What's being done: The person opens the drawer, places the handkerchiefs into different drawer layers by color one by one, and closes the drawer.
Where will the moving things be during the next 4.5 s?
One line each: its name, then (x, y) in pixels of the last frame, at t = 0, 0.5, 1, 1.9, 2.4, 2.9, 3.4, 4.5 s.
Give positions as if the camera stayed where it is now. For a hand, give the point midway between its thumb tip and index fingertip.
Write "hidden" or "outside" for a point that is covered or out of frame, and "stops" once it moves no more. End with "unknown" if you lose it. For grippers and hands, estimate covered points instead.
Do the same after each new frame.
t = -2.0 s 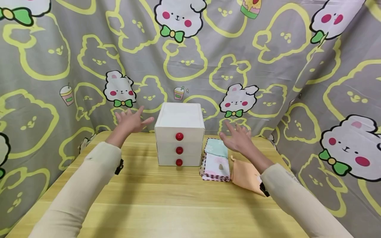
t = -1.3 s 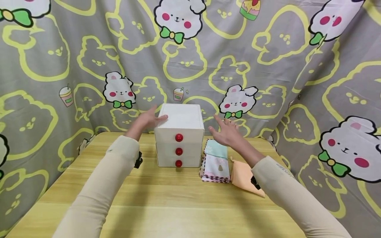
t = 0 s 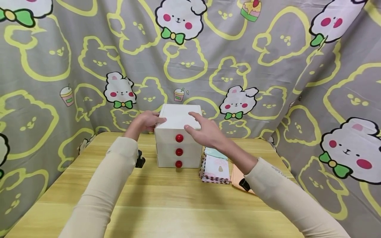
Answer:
white drawer with red knob: (179, 137) (179, 137) (178, 137) (178, 137) (179, 137) (179, 137) (179, 138) (179, 145)
right hand: (187, 119) (179, 135) (180, 144) (177, 138) (177, 136) (176, 137) (176, 139) (175, 150)

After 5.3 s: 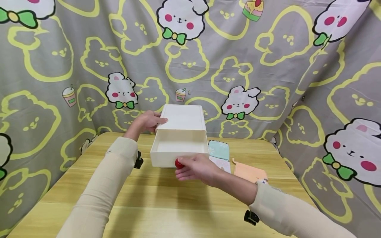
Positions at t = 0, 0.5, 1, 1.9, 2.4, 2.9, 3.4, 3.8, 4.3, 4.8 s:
right hand: (176, 164) (175, 171) (175, 175) (182, 183) (202, 159) (230, 140) (252, 149) (265, 161) (270, 173) (267, 178)

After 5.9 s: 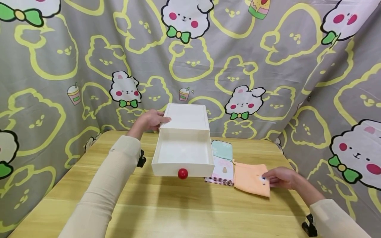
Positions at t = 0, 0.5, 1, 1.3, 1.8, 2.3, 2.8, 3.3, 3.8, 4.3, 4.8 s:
orange handkerchief: (252, 178) (252, 175) (253, 168) (252, 162) (247, 150) (238, 136) (229, 122) (206, 123) (184, 129) (177, 137) (175, 142)
right hand: (264, 179) (263, 172) (260, 162) (260, 155) (253, 143) (246, 126) (239, 110) (215, 109) (191, 116) (183, 124) (181, 131)

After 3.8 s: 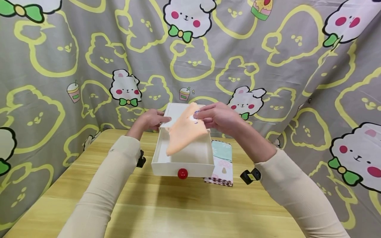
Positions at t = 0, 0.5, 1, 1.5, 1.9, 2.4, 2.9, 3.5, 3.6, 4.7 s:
orange handkerchief: (186, 130) (179, 137) (177, 142) (174, 146) (176, 148) (179, 150) (180, 151) (184, 151) stops
right hand: (193, 116) (185, 124) (183, 131) (180, 136) (182, 137) (189, 139) (194, 139) (199, 135) (199, 135) (187, 177)

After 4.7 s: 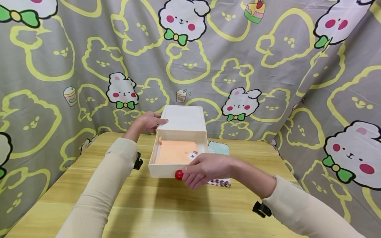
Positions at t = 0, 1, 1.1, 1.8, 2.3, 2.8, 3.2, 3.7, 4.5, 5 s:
white drawer with red knob: (179, 166) (179, 165) (179, 164) (180, 154) (180, 145) (180, 140) stops
right hand: (184, 178) (177, 175) (177, 174) (177, 163) (177, 153) (178, 143) (178, 140) (179, 139) (178, 141) (181, 153)

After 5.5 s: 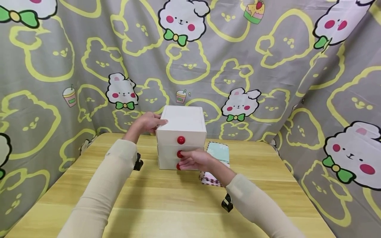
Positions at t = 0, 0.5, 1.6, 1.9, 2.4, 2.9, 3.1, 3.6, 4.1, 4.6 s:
white drawer with red knob: (179, 153) (179, 153) (179, 153) (180, 156) (180, 158) (179, 161) (180, 162) (180, 166) stops
right hand: (179, 156) (178, 154) (177, 156) (177, 158) (177, 165) (177, 171) (177, 173) (177, 180) (177, 185) (178, 188)

